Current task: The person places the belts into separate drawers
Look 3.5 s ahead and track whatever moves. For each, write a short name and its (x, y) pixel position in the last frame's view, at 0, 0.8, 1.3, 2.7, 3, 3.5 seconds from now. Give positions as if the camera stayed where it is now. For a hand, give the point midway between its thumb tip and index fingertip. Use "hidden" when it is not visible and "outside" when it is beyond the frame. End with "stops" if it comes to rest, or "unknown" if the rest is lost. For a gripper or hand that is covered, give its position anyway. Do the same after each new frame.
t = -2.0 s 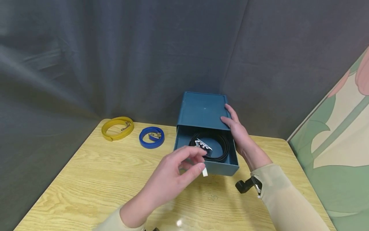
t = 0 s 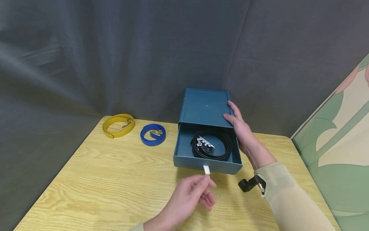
left hand: (217, 181) (218, 174) (219, 174) (218, 170) stops

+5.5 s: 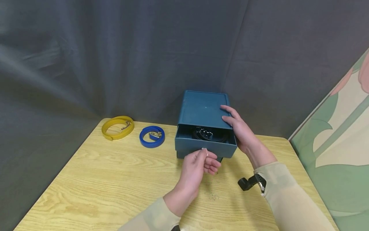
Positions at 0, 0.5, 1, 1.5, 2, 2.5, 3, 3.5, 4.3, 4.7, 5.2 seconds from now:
blue drawer with white pull tab: (205, 141) (206, 139) (206, 137) (206, 136) (206, 135) stops
left hand: (216, 153) (216, 149) (216, 146) (216, 143) (216, 141) (216, 139) (216, 137) stops

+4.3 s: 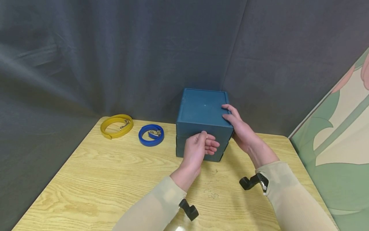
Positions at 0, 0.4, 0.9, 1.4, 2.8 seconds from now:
left hand: (215, 135) (215, 135) (216, 135) (215, 145) (207, 151)

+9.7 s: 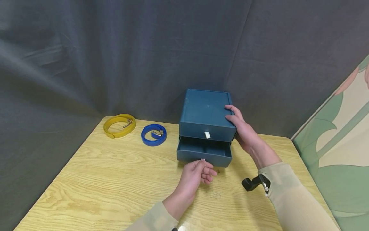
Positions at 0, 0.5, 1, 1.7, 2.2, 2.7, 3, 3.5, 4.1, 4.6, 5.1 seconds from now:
blue drawer with white pull tab: (205, 151) (205, 153) (205, 154) (204, 155) (204, 156) (204, 157) (204, 158) (204, 160) (204, 161) stops
left hand: (214, 164) (214, 166) (214, 168) (213, 171) (213, 172) (213, 175) (212, 176) (212, 179) (212, 181) (213, 183) (213, 186)

